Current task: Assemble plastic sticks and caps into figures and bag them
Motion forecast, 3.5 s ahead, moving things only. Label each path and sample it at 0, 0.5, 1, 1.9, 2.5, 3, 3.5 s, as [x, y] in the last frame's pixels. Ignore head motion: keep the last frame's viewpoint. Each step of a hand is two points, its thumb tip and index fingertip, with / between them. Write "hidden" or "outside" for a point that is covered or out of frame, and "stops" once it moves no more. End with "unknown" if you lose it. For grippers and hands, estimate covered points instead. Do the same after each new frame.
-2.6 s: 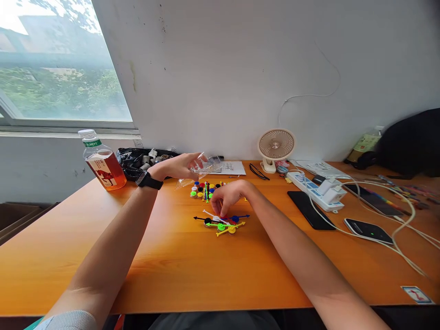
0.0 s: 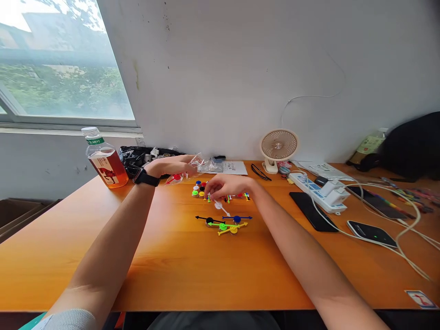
clear plastic bag: [190, 169] [196, 167] [203, 168] [194, 168] [203, 167] [204, 169] [221, 177]
red stick-and-cap figure: [177, 177] [184, 177] [192, 180] [181, 177] [188, 180] [191, 181] [223, 193]
white stick-and-cap figure: [219, 204] [224, 149] [205, 167] hidden hidden hidden [221, 185]
blue stick-and-cap figure: [237, 219] [237, 219] [237, 219] [237, 216] [224, 147] [209, 174] [218, 161]
left hand: [194, 172]/[199, 171] [197, 173]/[208, 168] [204, 173]/[211, 173] [199, 171]/[209, 167] [202, 171]/[218, 164] [205, 172]/[220, 166] [218, 187]/[232, 174]
right hand: [210, 201]/[206, 199] [234, 143]/[234, 142] [221, 163]/[218, 165] [230, 222]/[224, 213] [235, 138]/[238, 138] [218, 173]/[214, 162] [227, 150]/[232, 150]

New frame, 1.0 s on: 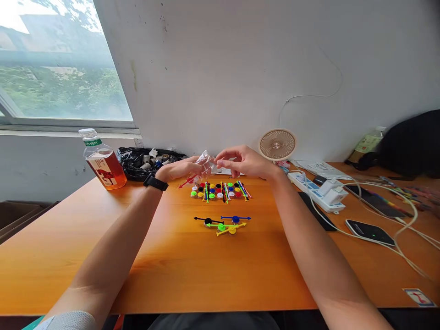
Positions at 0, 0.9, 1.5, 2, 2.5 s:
clear plastic bag: [201, 169] [192, 168] [200, 167] [202, 169] [218, 178]
red stick-and-cap figure: [190, 181] [179, 177] [186, 181] [189, 182] [220, 193]
white stick-and-cap figure: [202, 168] hidden hidden hidden [219, 185]
blue stick-and-cap figure: [235, 219] [235, 217] [221, 147] [207, 175] [215, 162]
left hand: [201, 174]/[209, 173] [196, 172]/[207, 167] [200, 172]/[216, 165] [202, 173]/[218, 167] [216, 187]/[229, 174]
right hand: [218, 163]/[215, 165] [228, 223]/[223, 213] [232, 139]/[235, 138] [215, 174]/[211, 162] [224, 150]/[228, 150]

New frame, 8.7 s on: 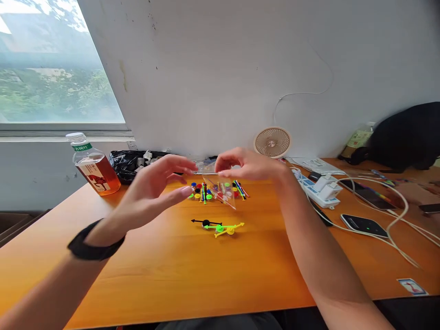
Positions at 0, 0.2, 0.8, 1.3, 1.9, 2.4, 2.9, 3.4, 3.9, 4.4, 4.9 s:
clear plastic bag: [218, 188] [196, 182] [162, 175] [180, 183] [189, 195] [188, 196] [186, 188] [189, 192] [193, 196] [189, 198] [189, 201]
red stick-and-cap figure: [197, 195] [191, 192] hidden hidden [180, 201] [180, 203] [182, 205] [183, 206] [185, 207] hidden hidden
blue stick-and-cap figure: [196, 187] [191, 184] [171, 181] [182, 190] [186, 193] [189, 197] [186, 193] [190, 198] stops
black stick-and-cap figure: [206, 223] [206, 223] [206, 223] [201, 202] [202, 185] hidden hidden hidden hidden hidden hidden
green stick-and-cap figure: [219, 228] [219, 228] [219, 228] [219, 228] [219, 228] [219, 228] [219, 228] [221, 223] [204, 170] [197, 191] [190, 202]
right hand: [222, 177]/[220, 178] [207, 170]/[205, 171] [212, 220]/[215, 217] [209, 207]/[213, 207] [214, 185]/[214, 190] [209, 190]/[203, 194] [217, 220]/[217, 217] [220, 234]/[222, 221] [206, 172]/[211, 168] [198, 187]/[197, 188] [198, 193]/[190, 200]

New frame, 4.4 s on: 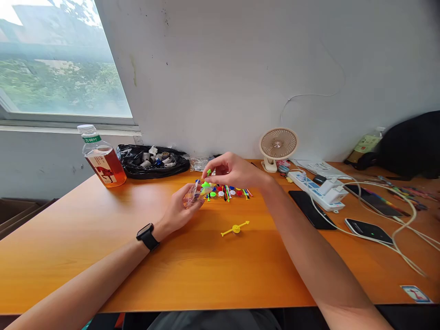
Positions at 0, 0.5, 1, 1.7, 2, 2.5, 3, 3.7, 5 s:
clear plastic bag: [195, 192] [195, 195] [194, 187] [190, 184] [198, 191] [198, 194] [201, 204] [217, 209] [210, 239]
blue stick-and-cap figure: [194, 192] [195, 192] [196, 192] [192, 191] [200, 191] hidden hidden [206, 209] [202, 231]
green stick-and-cap figure: [206, 186] [197, 196] [189, 196] [186, 193] [191, 199] [192, 201] [202, 208] [221, 217] [220, 244]
yellow stick-and-cap figure: [236, 228] [236, 228] [236, 228] [235, 229] [215, 167] [200, 192] [202, 196] [211, 205] [207, 231]
left hand: [205, 199]/[203, 192] [206, 202]/[203, 197] [203, 195]/[202, 188] [201, 192]/[197, 187] [206, 200]/[205, 194] [207, 201]/[207, 194] [200, 204]/[207, 185] [221, 220]/[217, 216] [215, 211]/[209, 207]
right hand: [207, 182]/[205, 183] [206, 188]/[197, 194] [206, 185]/[209, 184] [224, 243]/[220, 234] [220, 158]/[218, 154] [200, 184]/[199, 186] [212, 183]/[213, 184] [225, 180]/[220, 177] [223, 206]/[221, 200]

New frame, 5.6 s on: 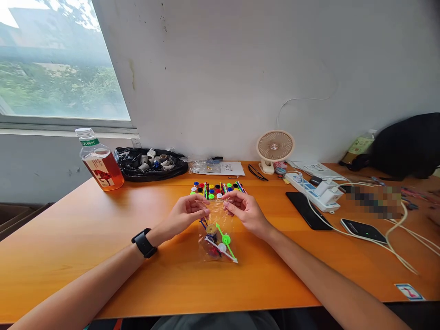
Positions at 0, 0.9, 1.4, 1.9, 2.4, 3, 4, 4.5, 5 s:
clear plastic bag: [217, 236] [217, 233] [216, 237] [218, 236] [216, 232] [218, 231] [215, 238] [184, 205] [130, 201]
red stick-and-cap figure: [214, 251] [214, 249] [212, 253] [216, 251] [214, 247] [216, 246] [211, 252] [181, 213] hidden
white stick-and-cap figure: [222, 247] [222, 245] [220, 249] [224, 247] [222, 244] [222, 243] [219, 248] [187, 211] hidden
blue stick-and-cap figure: [208, 232] [207, 232] [207, 235] [209, 233] [207, 229] [209, 229] [207, 234] [179, 204] [119, 201]
green stick-and-cap figure: [225, 238] [226, 237] [225, 241] [228, 239] [226, 236] [227, 234] [224, 240] [192, 206] [133, 198]
yellow stick-and-cap figure: [212, 230] [212, 231] [212, 231] [214, 229] [212, 227] [212, 224] [211, 229] [168, 214] [127, 200]
left hand: [212, 210]/[210, 206] [206, 205]/[207, 204] [209, 208]/[206, 200] [209, 208]/[208, 205] [206, 205]/[205, 204] [207, 205]/[205, 205] [212, 211]/[214, 209] [184, 189]/[182, 190] [145, 219]/[149, 213]
right hand: [223, 203]/[222, 200] [226, 200]/[222, 199] [223, 204]/[222, 204] [223, 206]/[222, 204] [227, 204]/[221, 204] [224, 204]/[221, 201] [218, 211]/[218, 217] [222, 206]/[219, 211] [214, 226]/[214, 233]

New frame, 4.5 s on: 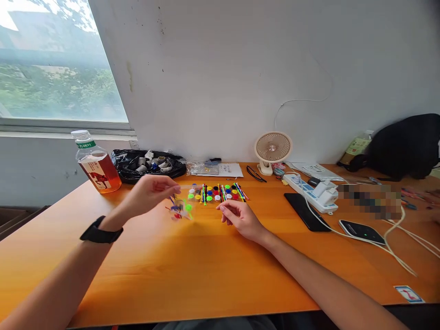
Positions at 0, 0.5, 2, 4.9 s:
clear plastic bag: [180, 207] [123, 205] stops
blue stick-and-cap figure: [175, 206] [112, 206] stops
green stick-and-cap figure: [188, 208] [126, 203] stops
yellow stick-and-cap figure: [162, 218] [119, 206] stops
left hand: [180, 192]/[179, 192] [141, 221]/[146, 216] [190, 216]/[183, 220] [189, 216]/[183, 221]
right hand: [219, 208]/[217, 213] [211, 229]/[211, 235] [220, 181]/[215, 181] unknown

